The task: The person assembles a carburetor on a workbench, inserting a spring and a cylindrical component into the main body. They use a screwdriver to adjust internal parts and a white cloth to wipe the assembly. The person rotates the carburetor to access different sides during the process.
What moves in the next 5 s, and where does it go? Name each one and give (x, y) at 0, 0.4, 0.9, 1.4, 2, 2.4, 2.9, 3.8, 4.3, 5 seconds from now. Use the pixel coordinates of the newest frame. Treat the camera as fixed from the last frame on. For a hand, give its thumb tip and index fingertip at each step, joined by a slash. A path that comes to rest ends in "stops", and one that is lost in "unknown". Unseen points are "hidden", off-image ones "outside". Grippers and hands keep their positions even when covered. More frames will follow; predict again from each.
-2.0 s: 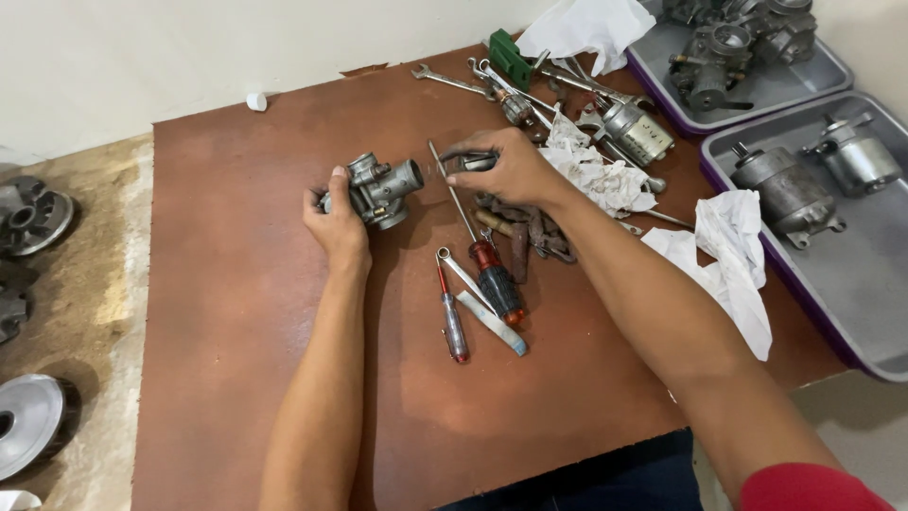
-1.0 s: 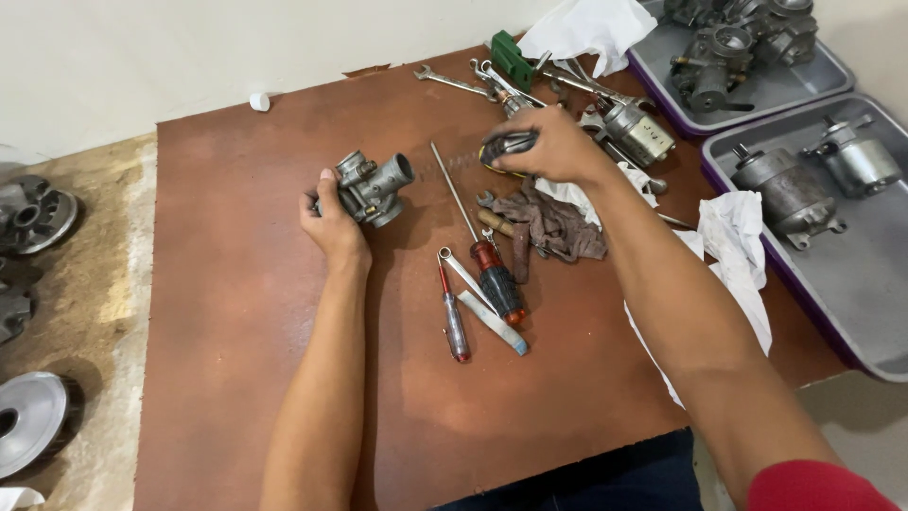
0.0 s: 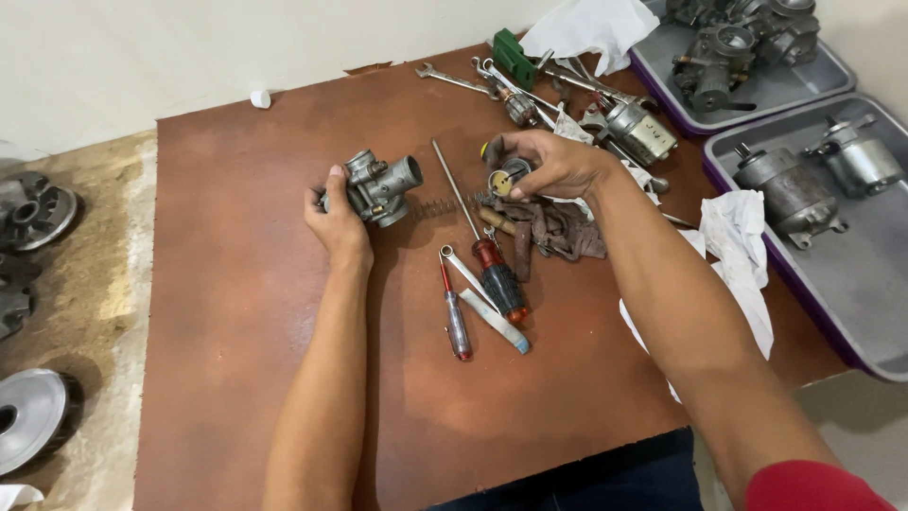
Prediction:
grey metal carburetor body: (375, 189) (376, 190) (380, 191) (379, 192) (379, 191) (380, 193) (383, 199) (381, 199) (375, 209) (362, 216)
cylindrical metal throttle slide: (508, 177) (491, 159) (485, 165) (477, 174) stops
round grey carburetor cap: hidden hidden (488, 156) (501, 146) (516, 183) (526, 196) stops
left hand: (333, 170)/(341, 184) (336, 169)/(343, 184) (340, 170)/(345, 189) (340, 170)/(344, 189) (341, 170)/(345, 189) (338, 173)/(345, 188) (315, 182)/(347, 184) (310, 187)/(342, 183) (298, 186)/(344, 178) (294, 183)/(344, 177)
right hand: (514, 192)/(489, 162) (481, 186)/(480, 163) (476, 188)/(480, 161) (487, 172)/(486, 143) (524, 212)/(506, 190) (492, 189)/(486, 166) (427, 206)/(427, 172) (424, 204)/(425, 173) (414, 229)/(423, 192) (391, 259)/(386, 216)

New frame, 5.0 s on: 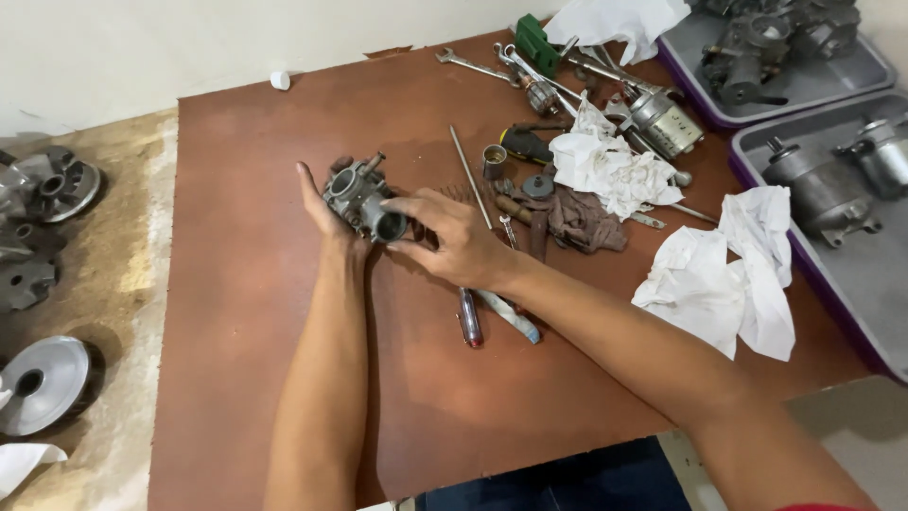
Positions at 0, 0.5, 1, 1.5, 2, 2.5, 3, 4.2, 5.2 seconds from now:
grey metal carburetor body: (363, 202) (361, 208) (351, 212) (348, 206) (337, 197) (331, 200) (341, 219) (361, 205) (354, 203)
grey-white sandpaper strip: (509, 315) (509, 315) (509, 315) (509, 315) (509, 315) (509, 315) (453, 299) (375, 301) (390, 320)
left hand: (296, 165)/(348, 160) (291, 156)/(357, 156) (284, 166)/(361, 147) (278, 174)/(349, 144) (273, 180)/(339, 147) (276, 182)/(328, 153) (314, 176)/(340, 144) (272, 163)/(344, 136) (273, 171)/(336, 141)
right hand: (391, 249)/(386, 204) (384, 270)/(375, 229) (373, 272)/(367, 232) (373, 263)/(363, 229) (511, 204)/(516, 200) (494, 298)/(507, 281) (507, 305)/(497, 288) (434, 285)/(439, 272) (445, 311)/(423, 280)

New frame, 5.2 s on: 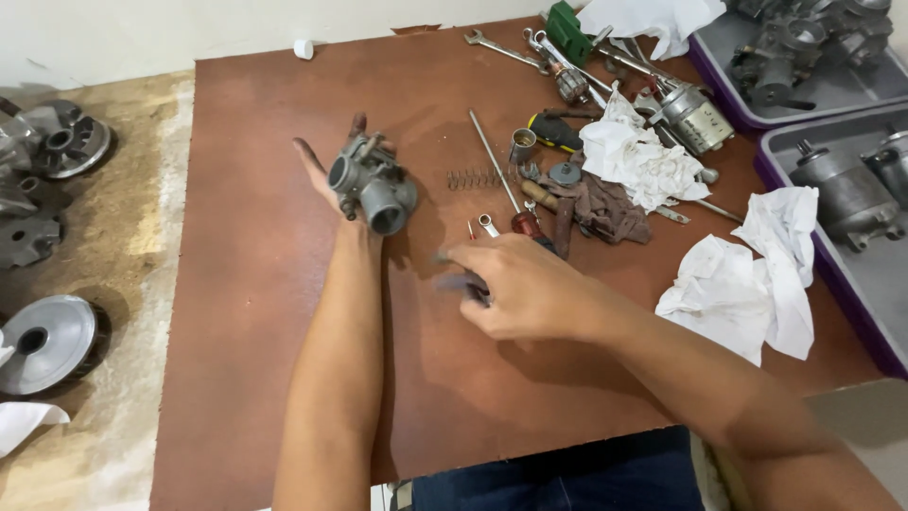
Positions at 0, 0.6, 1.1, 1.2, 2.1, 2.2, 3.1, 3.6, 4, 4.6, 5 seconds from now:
grey metal carburetor body: (370, 183) (373, 182) (374, 182) (369, 178) (371, 185) (380, 182) (380, 180) (379, 176) (370, 172) (371, 164) (371, 164)
grey-white sandpaper strip: (457, 281) (431, 224) hidden hidden hidden hidden hidden hidden hidden hidden hidden
right hand: (467, 294)/(447, 261) (435, 253)/(422, 226) (418, 279)/(402, 224) (421, 280)/(404, 221) (438, 265)/(425, 237) (443, 260)/(435, 242) (435, 266)/(432, 242) (428, 258)/(432, 236) (417, 252)/(392, 202) (404, 210)/(403, 225) (412, 211)/(397, 205)

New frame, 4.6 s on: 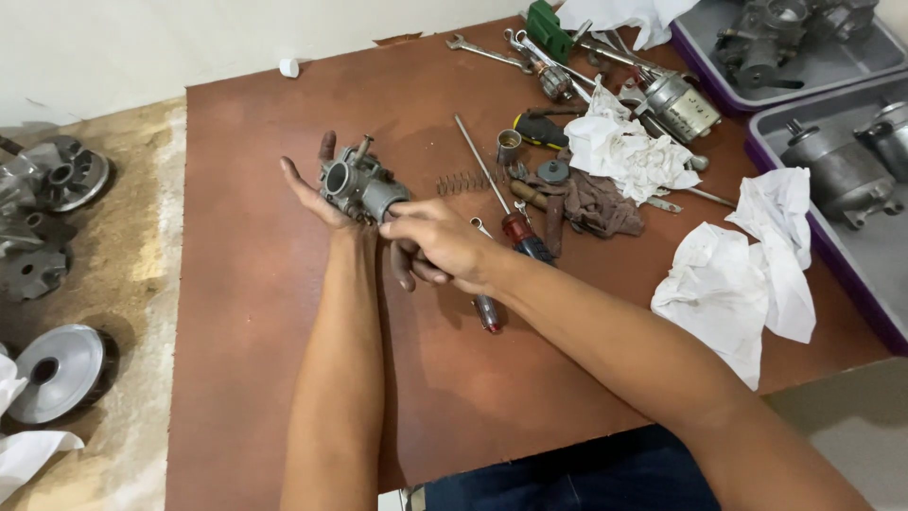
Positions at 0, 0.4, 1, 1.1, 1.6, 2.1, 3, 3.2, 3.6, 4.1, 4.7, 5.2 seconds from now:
grey metal carburetor body: (360, 185) (360, 185) (371, 188) (371, 190) (367, 189) (369, 192) (345, 204) (342, 203) (328, 204) (336, 194) (350, 188) (363, 196)
grey-white sandpaper strip: hidden hidden hidden hidden hidden hidden (395, 257) (393, 265) (402, 276) (385, 250) (386, 228) hidden
left hand: (280, 161)/(333, 134) (278, 166)/(330, 136) (290, 162)/(340, 136) (289, 162)/(341, 135) (288, 169)/(338, 139) (287, 168)/(336, 141) (275, 180)/(331, 142) (274, 183)/(329, 141) (270, 189)/(327, 138) (272, 186)/(331, 138) (275, 181)/(336, 144) (276, 166)/(339, 132)
right hand: (387, 228)/(388, 242) (395, 228)/(381, 223) (398, 236)/(377, 221) (401, 242)/(382, 230) (412, 241)/(413, 238) (420, 244)/(415, 245) (434, 284)/(403, 247) (435, 292)/(403, 257) (431, 313)/(389, 262) (413, 282)/(360, 220) (401, 246)/(375, 210) (418, 257)/(403, 240)

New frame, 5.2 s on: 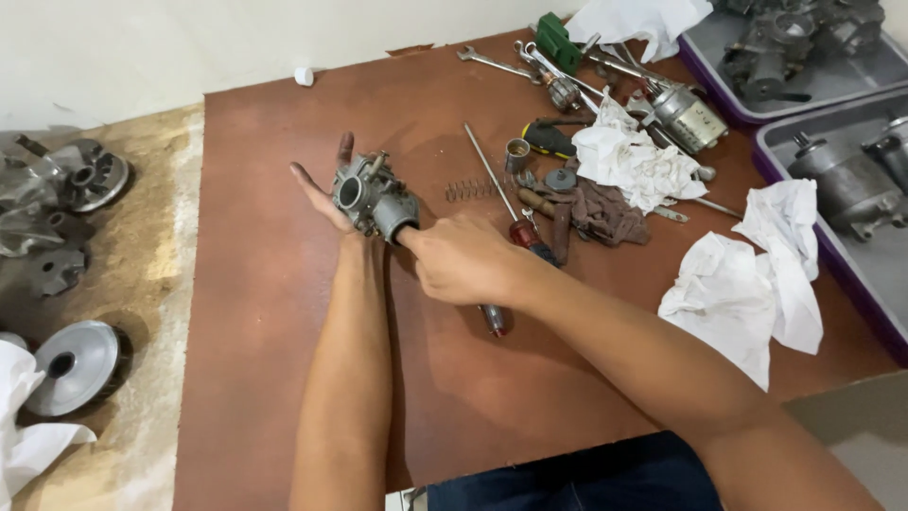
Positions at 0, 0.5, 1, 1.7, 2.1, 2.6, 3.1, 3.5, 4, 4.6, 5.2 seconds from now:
grey metal carburetor body: (373, 197) (377, 196) (378, 196) (378, 192) (383, 192) (381, 190) (380, 189) (388, 189) (390, 193) (394, 192) (397, 200)
left hand: (288, 167)/(351, 135) (293, 166)/(352, 131) (294, 167)/(350, 132) (292, 165)/(347, 135) (296, 164)/(351, 134) (295, 165)/(347, 132) (293, 168)/(344, 134) (305, 162)/(352, 135) (304, 163)/(357, 137) (308, 159)/(359, 136) (311, 160)/(362, 139)
right hand: (428, 259)/(413, 241) (426, 264)/(417, 249) (410, 255)/(404, 261) (423, 251)/(405, 245) (412, 247)/(403, 245) (423, 238)/(409, 232) (429, 238)/(400, 230) (429, 242)/(419, 238) (433, 248)/(434, 248) (453, 252)/(452, 245) (450, 256)/(453, 251)

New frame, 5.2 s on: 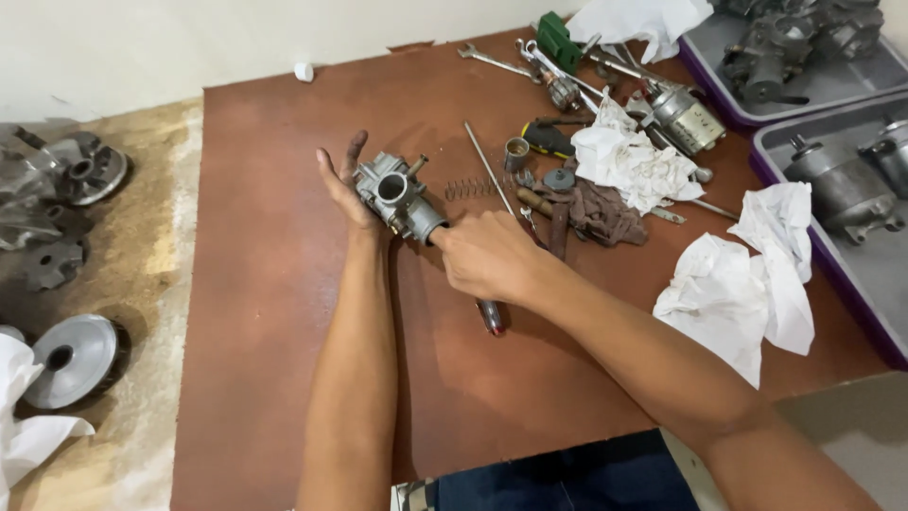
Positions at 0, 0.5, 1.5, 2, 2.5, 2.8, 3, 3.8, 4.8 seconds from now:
grey metal carburetor body: (400, 197) (403, 194) (399, 195) (393, 193) (396, 199) (388, 193) (392, 198) (391, 195) (380, 188)
left hand: (315, 154)/(367, 134) (314, 155)/(365, 135) (312, 159)/(360, 140) (310, 157)/(362, 138) (312, 158)/(364, 139) (309, 158)/(360, 138) (313, 158)/(365, 139) (310, 157)/(361, 137) (297, 160)/(352, 138)
right hand: (454, 256)/(456, 251) (423, 244)/(449, 246) (426, 242)/(451, 241) (441, 240)/(427, 247) (452, 252)/(428, 243) (437, 248)/(425, 248) (423, 249)/(413, 254) (448, 251)/(432, 241) (497, 228)/(449, 206)

